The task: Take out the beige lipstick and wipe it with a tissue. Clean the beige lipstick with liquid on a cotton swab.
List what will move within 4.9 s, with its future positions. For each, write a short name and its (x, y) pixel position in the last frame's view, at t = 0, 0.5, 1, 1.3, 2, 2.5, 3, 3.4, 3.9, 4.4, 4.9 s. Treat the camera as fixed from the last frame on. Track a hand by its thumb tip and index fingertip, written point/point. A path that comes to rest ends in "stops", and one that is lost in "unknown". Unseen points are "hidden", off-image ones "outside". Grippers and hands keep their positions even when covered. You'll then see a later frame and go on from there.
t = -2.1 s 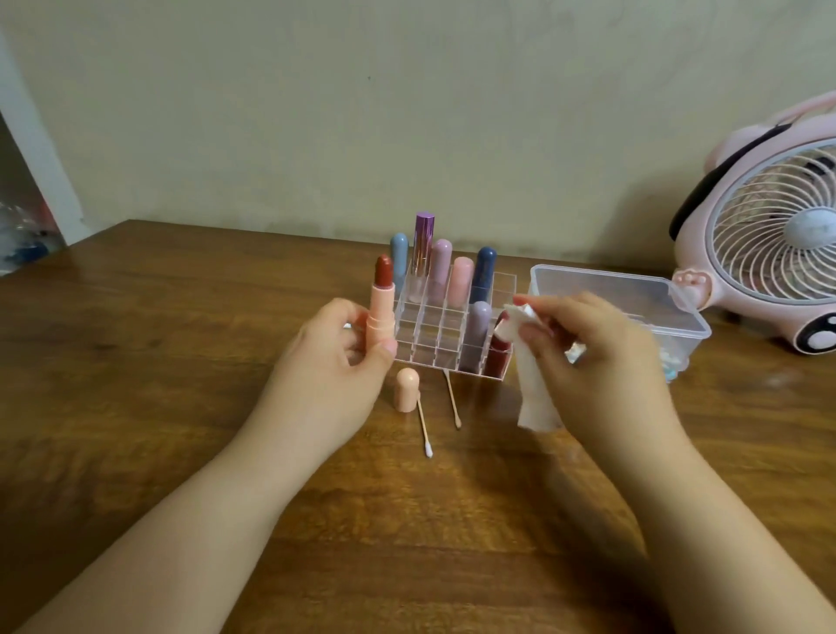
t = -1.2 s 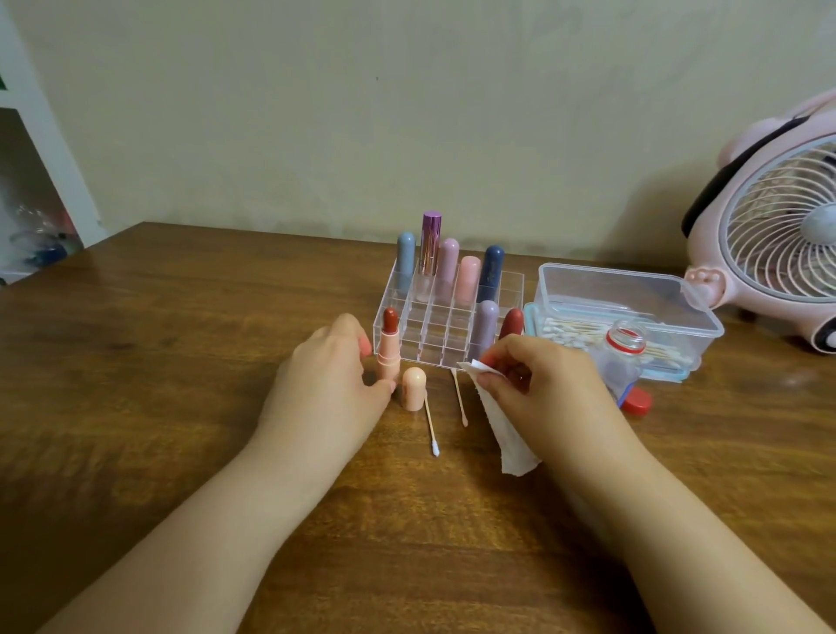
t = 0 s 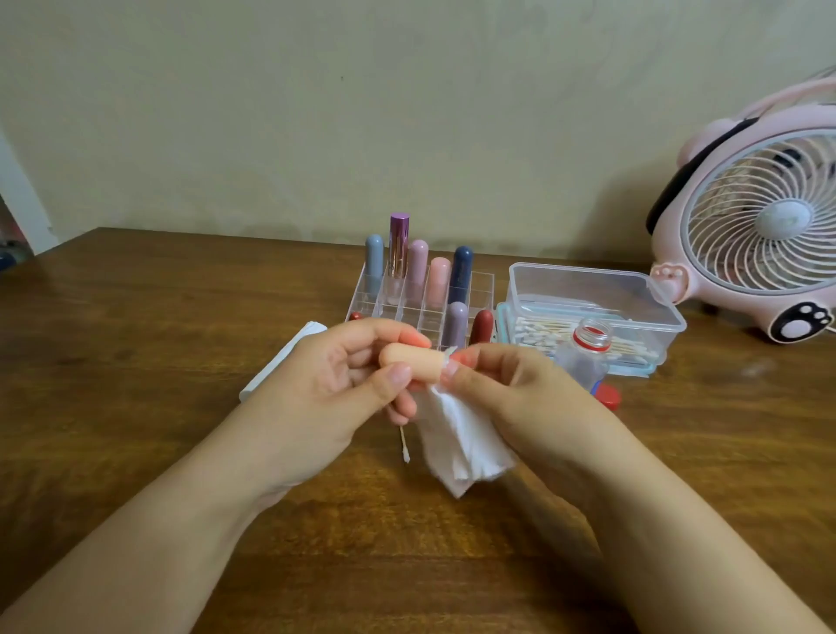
beige lipstick cap: (413, 362) (417, 376) (403, 373) (343, 403) (334, 395) (332, 398) stops
white tissue sheet: (460, 438) (461, 441) (457, 433) (461, 361) (446, 410) stops
wooden cotton swab: (402, 442) (402, 442) (402, 442) (402, 442) (383, 410) (414, 361) (432, 356) (677, 286) (687, 328) (680, 353) (686, 351)
left hand: (414, 375)/(435, 347) (426, 385)/(429, 365) (424, 389)/(427, 358) (346, 386)/(350, 379) (351, 397)/(327, 359) (408, 361)/(419, 375) (426, 373)/(442, 387) (538, 367)/(519, 321) (608, 388)/(574, 326) (565, 354)/(598, 298) (573, 362)/(587, 301)
right hand: (429, 369)/(428, 382) (432, 372)/(429, 378) (439, 367)/(439, 371) (475, 363)/(471, 356) (393, 401)/(400, 416) (425, 354)/(424, 384) (438, 360)/(430, 336) (680, 286)/(679, 285) (681, 320)/(671, 317) (669, 349)/(650, 343) (672, 339)/(654, 333)

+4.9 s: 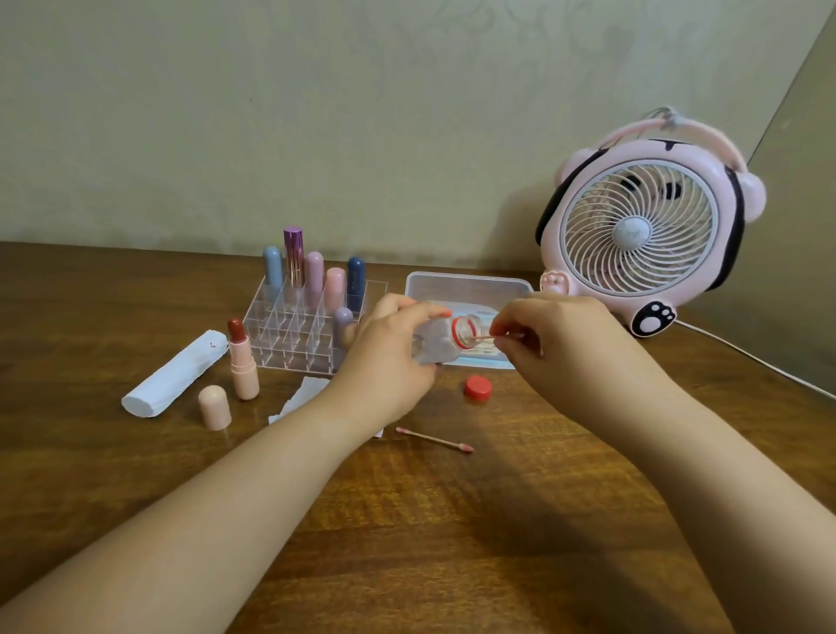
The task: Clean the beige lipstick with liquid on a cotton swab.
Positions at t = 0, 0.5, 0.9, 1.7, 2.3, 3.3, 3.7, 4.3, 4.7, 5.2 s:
beige lipstick with red tip: (243, 361) (243, 361) (243, 361) (236, 349) (241, 314) (239, 311) (224, 309) (226, 312) stops
wooden cotton swab: (489, 339) (476, 305) (315, 330) (264, 340) (248, 296) (245, 295) (237, 294) (246, 294) stops
small clear bottle with red neck ring: (443, 339) (421, 366) (397, 368) (334, 375) stops
left hand: (438, 356)/(449, 303) (438, 371)/(409, 311) (233, 334)/(202, 339) (265, 360)/(246, 361) (256, 345)/(275, 334) (248, 329)/(283, 352) (232, 338)/(277, 321) (242, 346)/(256, 327) (224, 318)/(271, 338) (227, 327)/(256, 317)
right hand: (499, 332)/(490, 328) (500, 312)/(488, 308) (349, 324)/(341, 326) (305, 352)/(288, 351) (311, 315)/(289, 313) (309, 315)/(290, 316) (305, 309)/(290, 312) (314, 310)/(290, 312) stops

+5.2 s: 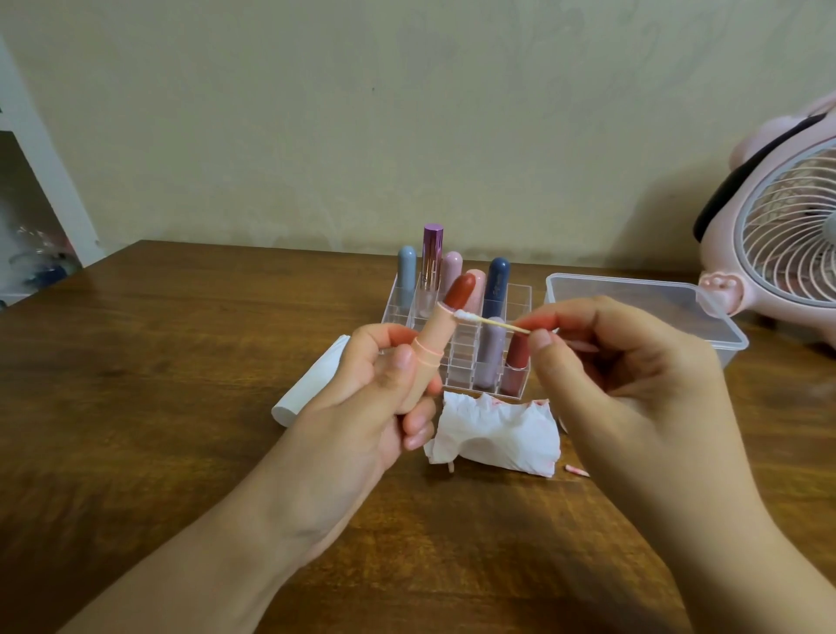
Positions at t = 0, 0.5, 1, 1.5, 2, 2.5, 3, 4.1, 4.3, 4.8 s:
wooden cotton swab: (503, 325) (507, 325) (509, 322) (504, 324) (508, 323) (515, 320) (515, 320) (497, 334) (500, 321) (484, 342)
left hand: (433, 353)/(439, 335) (444, 380)/(442, 352) (438, 363)/(461, 368) (440, 379)/(440, 341) (434, 369)/(446, 349) (421, 351)/(462, 348) (453, 381)/(453, 355) (418, 350)/(454, 357) (415, 349)/(467, 373) (410, 342)/(473, 369)
right hand: (532, 338)/(510, 342) (533, 337)/(512, 344) (534, 334)/(512, 338) (531, 339)/(509, 343) (535, 335)/(514, 338) (540, 333)/(519, 331) (537, 335)/(517, 335) (522, 344)/(506, 347) (521, 336)/(510, 339) (519, 353)/(492, 345)

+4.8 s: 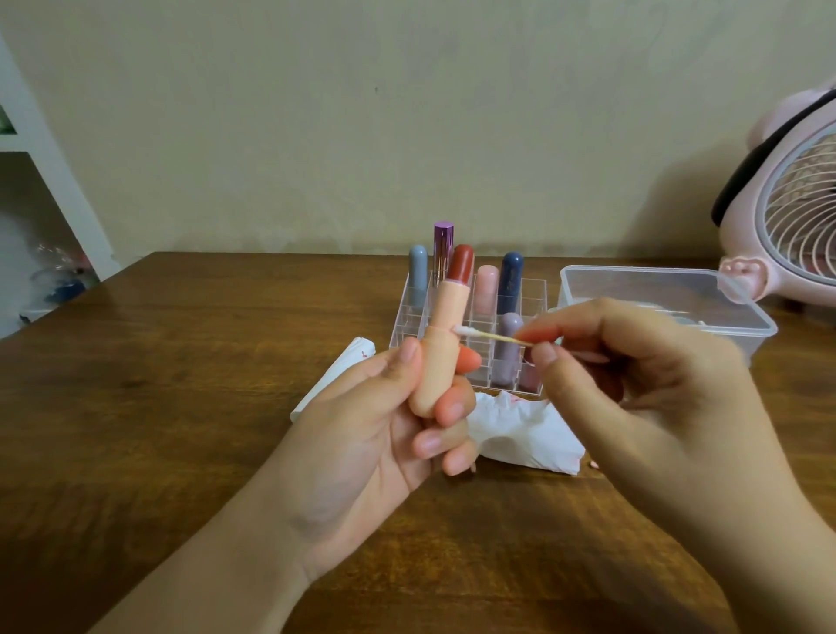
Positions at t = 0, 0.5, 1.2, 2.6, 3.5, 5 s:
beige lipstick with red tip: (443, 331) (452, 335) (455, 336) (461, 339) (458, 339) (467, 337)
wooden cotton swab: (504, 339) (510, 312) (503, 337) (518, 313) (509, 319) (522, 307)
left hand: (428, 342)/(494, 367) (440, 350)/(499, 369) (438, 347)/(503, 373) (448, 357)/(505, 379) (444, 358)/(500, 374) (466, 372)/(506, 378)
right hand: (541, 349)/(513, 342) (547, 336)/(517, 324) (534, 339)/(514, 340) (550, 320)/(525, 320) (543, 333)/(513, 328) (543, 322)/(531, 332)

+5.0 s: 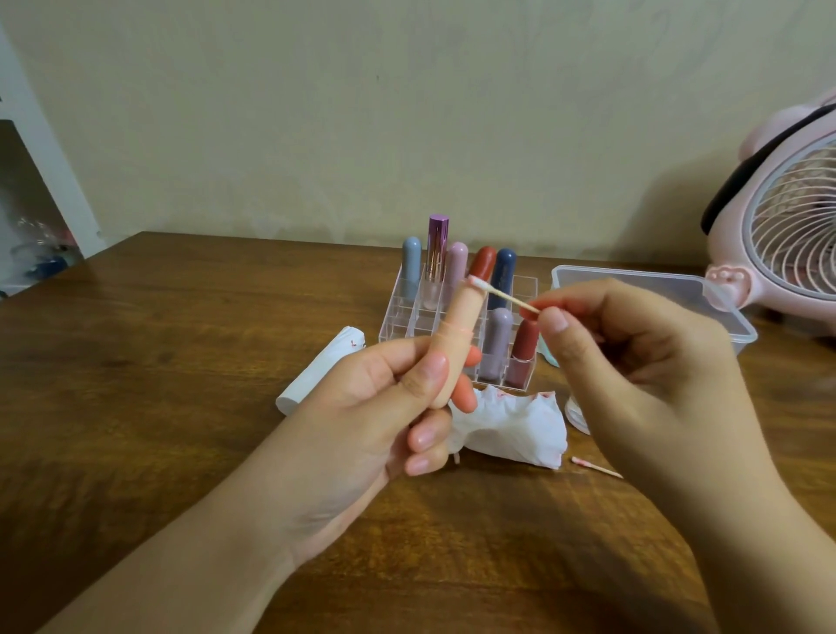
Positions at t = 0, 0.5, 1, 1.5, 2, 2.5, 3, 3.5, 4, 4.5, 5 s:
wooden cotton swab: (513, 299) (494, 334) (516, 300) (494, 331) (499, 331) (512, 298) (491, 326) (506, 296) (497, 309) (506, 300) (479, 334)
left hand: (455, 361)/(494, 369) (466, 348)/(492, 382) (453, 362)/(510, 370) (445, 354)/(497, 361) (457, 345)/(479, 362) (455, 364)/(483, 365) (454, 350)/(469, 349) (452, 363)/(473, 353) (449, 357)/(473, 344) (460, 370)/(476, 359) (460, 368)/(469, 343)
right hand: (533, 315)/(521, 324) (526, 337)/(499, 346) (538, 315)/(524, 322) (527, 338)/(499, 345) (526, 331)/(505, 340) (539, 310)/(521, 326) (518, 329)/(497, 354) (536, 303)/(509, 327) (535, 317)/(516, 340) (531, 323)/(517, 324) (507, 350)/(495, 364)

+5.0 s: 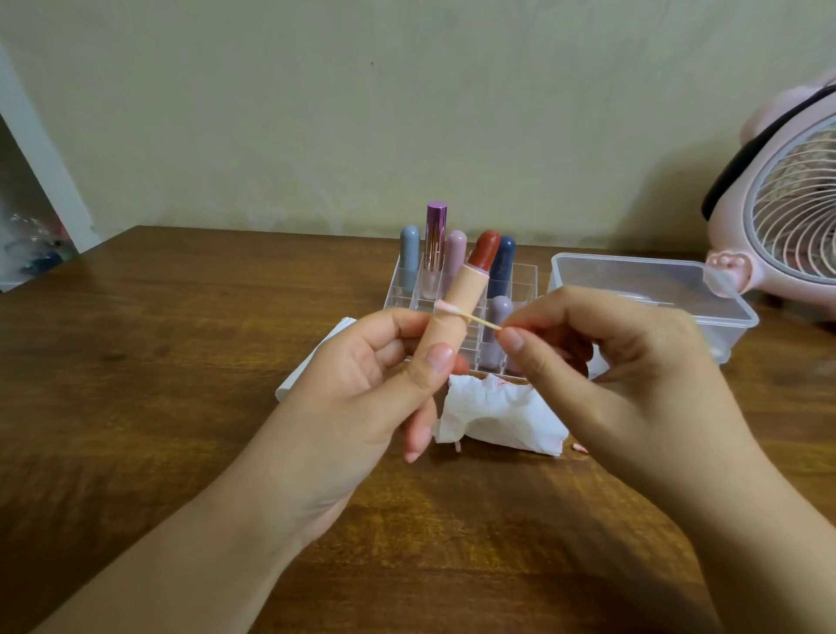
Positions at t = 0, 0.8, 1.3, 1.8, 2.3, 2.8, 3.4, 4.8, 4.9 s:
wooden cotton swab: (479, 320) (507, 284) (508, 287) (490, 307) (496, 298) (484, 317) (486, 314) (504, 290) (487, 312)
left hand: (461, 354)/(469, 330) (463, 357)/(491, 363) (461, 354)/(484, 350) (458, 352)/(470, 335) (456, 353)/(483, 352) (454, 347)/(481, 357) (453, 345)/(493, 377) (459, 349)/(484, 344) (459, 348)/(483, 344)
right hand: (508, 336)/(496, 350) (526, 304)/(521, 319) (528, 303)/(529, 319) (511, 323)/(508, 336) (518, 320)/(511, 332) (508, 329)/(502, 346) (506, 323)/(503, 336) (524, 309)/(524, 314) (512, 324)/(508, 332)

